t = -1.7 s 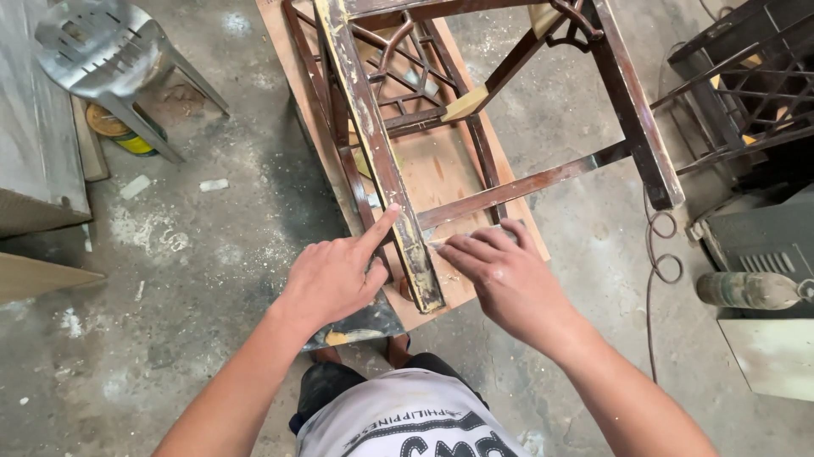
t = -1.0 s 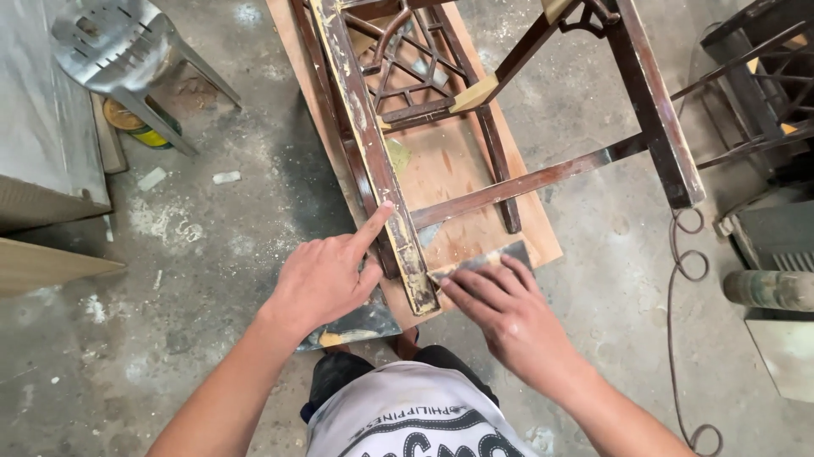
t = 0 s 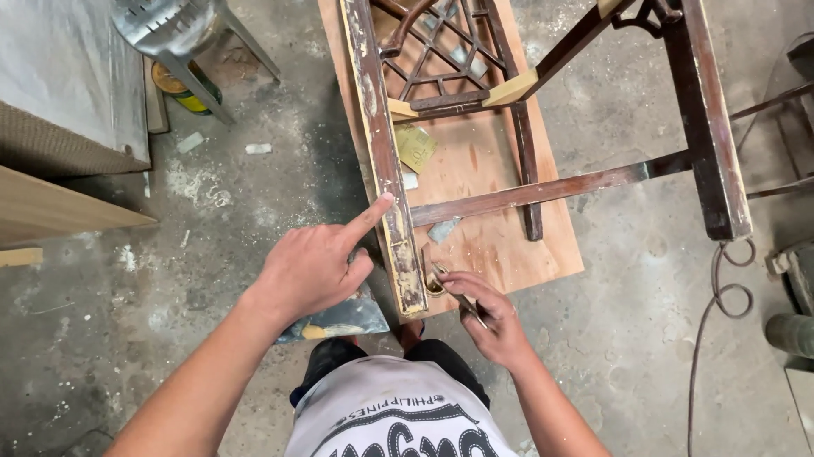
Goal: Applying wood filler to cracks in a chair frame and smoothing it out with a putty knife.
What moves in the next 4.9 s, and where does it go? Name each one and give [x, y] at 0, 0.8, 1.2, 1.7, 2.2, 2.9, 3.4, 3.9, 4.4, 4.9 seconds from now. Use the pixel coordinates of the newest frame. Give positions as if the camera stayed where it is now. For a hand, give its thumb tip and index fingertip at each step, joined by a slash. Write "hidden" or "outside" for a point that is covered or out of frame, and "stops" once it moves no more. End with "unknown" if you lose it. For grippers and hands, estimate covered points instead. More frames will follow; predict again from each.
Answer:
dark putty scraper with pale grip: [460, 300] [458, 331] [467, 332] [478, 280] [482, 307] [484, 320] [481, 336] [485, 305] [424, 262] [440, 265]
wide gray scraper with filler dab: [340, 319] [334, 315] [331, 312] [327, 311] [327, 310] [330, 312] [312, 341] [252, 338] [222, 346] [292, 357]
left hand: [359, 258]/[389, 197] [351, 252]/[388, 196] [348, 250]/[388, 195] [344, 253]/[386, 198] [347, 253]/[385, 195] [347, 257]/[386, 199] [341, 273]/[353, 203] [263, 281]/[285, 281] [225, 294]/[250, 302] [290, 292]/[311, 298]
right hand: [459, 309]/[443, 287] [463, 349]/[446, 322] [478, 363]/[455, 323] [448, 308]/[430, 287] [478, 360]/[424, 308] [473, 319]/[453, 290] [490, 339]/[491, 331] [492, 315]/[511, 262] [428, 268]/[408, 219] [462, 271]/[408, 214]

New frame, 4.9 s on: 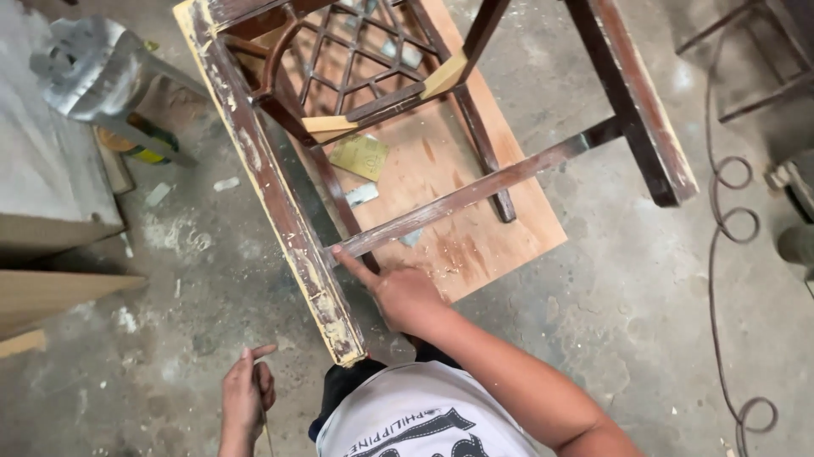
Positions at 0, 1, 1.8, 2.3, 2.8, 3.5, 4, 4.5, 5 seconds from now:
dark putty scraper with pale grip: [384, 293] [415, 295] [408, 261] [440, 342] [508, 373] [542, 429] [586, 406] [648, 358] [776, 349]
wide gray scraper with filler dab: [263, 413] [225, 306] [186, 258] [198, 251] [268, 304] [400, 402] [426, 332] [533, 314] [686, 340]
left hand: [248, 349]/[274, 346] [227, 267]/[264, 282] [189, 230]/[220, 249] [203, 215]/[229, 233] [161, 240]/[201, 248] [388, 400]/[394, 385] [420, 332]/[405, 304] [520, 308]/[522, 289] [674, 339]/[676, 334]
right hand: [407, 295]/[337, 251] [424, 303]/[431, 256] [411, 248]/[406, 197] [441, 343]/[473, 334] [508, 378]/[526, 392] [537, 441]/[537, 422] [592, 418]/[585, 395] [654, 367]/[675, 380] [770, 376]/[776, 354]

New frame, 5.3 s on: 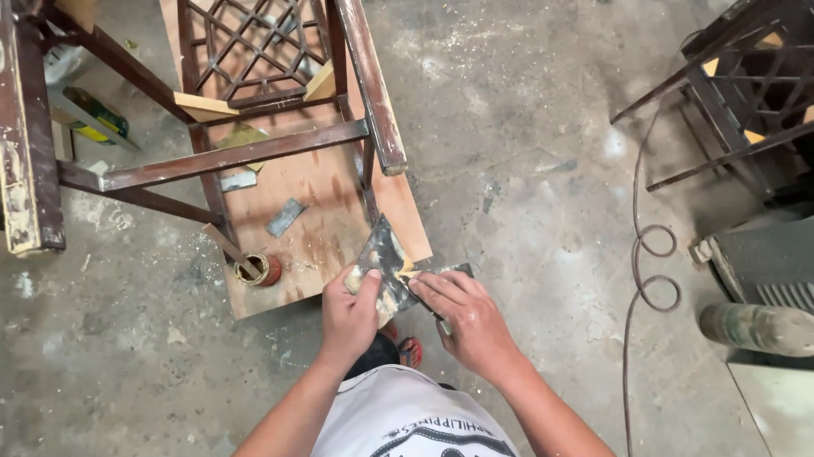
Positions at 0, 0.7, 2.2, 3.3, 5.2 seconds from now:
dark putty scraper with pale grip: [439, 282] [450, 249] [385, 195] [385, 199] [497, 157]
wide gray scraper with filler dab: [384, 272] [366, 267] [418, 388] [418, 375] hidden
left hand: [375, 271]/[371, 298] [354, 237]/[353, 241] [405, 358]/[401, 363] [405, 347]/[405, 356] unknown
right hand: [452, 320]/[412, 284] [456, 246]/[474, 240] [386, 211]/[368, 209] [385, 208]/[365, 205] [499, 156]/[503, 145]

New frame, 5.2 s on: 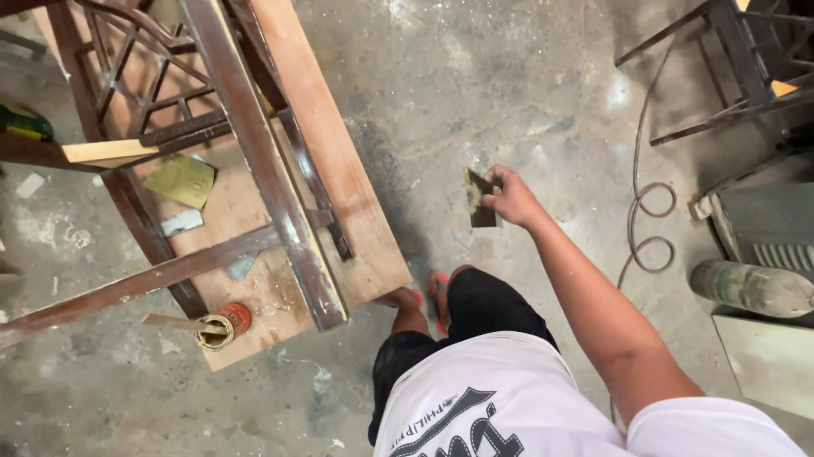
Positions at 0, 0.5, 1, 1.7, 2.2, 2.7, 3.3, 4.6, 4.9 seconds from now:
dark putty scraper with pale grip: [481, 199] [382, 185] [340, 163] [365, 213] [363, 193] [385, 128] [385, 77] [472, 220] [470, 223]
wide gray scraper with filler dab: hidden hidden hidden [240, 304] [235, 313] [244, 311] [223, 337] [428, 395] [432, 401]
right hand: [483, 199]/[487, 182] [390, 182]/[355, 163] [341, 157]/[301, 144] [371, 201]/[325, 199] [379, 187]/[345, 184] [382, 118]/[383, 111] [385, 66]/[391, 54] [480, 215]/[482, 208] [475, 220]/[450, 213]

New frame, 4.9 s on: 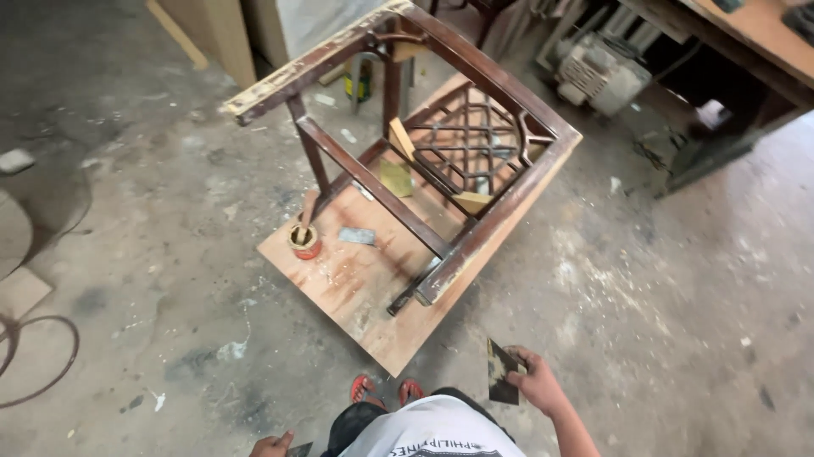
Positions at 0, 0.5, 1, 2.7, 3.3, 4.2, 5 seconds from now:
dark putty scraper with pale grip: [504, 373] [531, 351] [565, 328] [485, 382] [549, 371] [589, 393] [637, 285]
wide gray scraper with filler dab: [299, 451] outside [373, 386] hidden [292, 250] [504, 225] [563, 171]
left hand: [295, 424]/[278, 445] [316, 407]/[309, 419] [387, 325]/[391, 301] unknown
right hand: [510, 374]/[500, 355] [537, 359]/[530, 332] [566, 336]/[576, 333] [490, 397]/[496, 392] [563, 375]/[570, 385] [590, 396]/[602, 380] [636, 295]/[632, 277]

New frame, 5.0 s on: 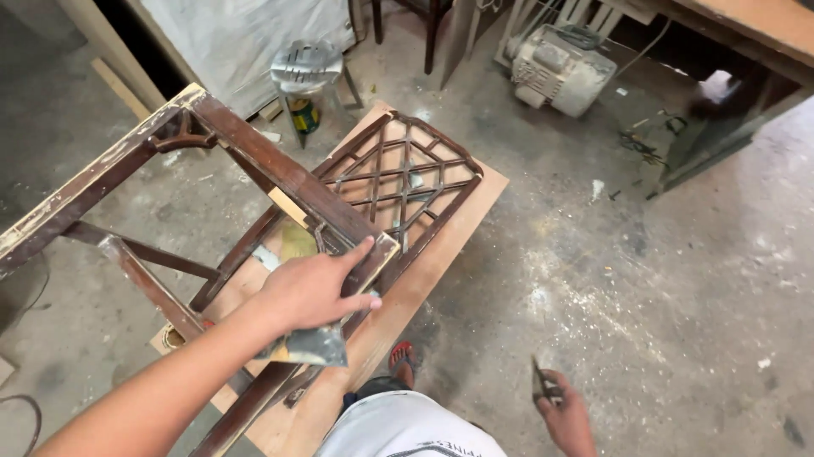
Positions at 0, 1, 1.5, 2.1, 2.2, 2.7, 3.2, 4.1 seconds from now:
dark putty scraper with pale grip: [543, 385] [447, 209] [388, 217] [388, 223] [388, 225] [420, 208] [412, 221] [430, 236]
wide gray scraper with filler dab: [309, 345] [375, 430] [378, 416] stops
left hand: [382, 301]/[372, 237] [339, 369]/[281, 363] [344, 361]/[286, 360] stops
right hand: [539, 400]/[539, 373] [469, 213]/[427, 206] [413, 231]/[375, 232] [413, 226]/[379, 237] [419, 227]/[385, 242] [452, 221]/[400, 235] [442, 227]/[395, 243] [436, 242]/[412, 232]

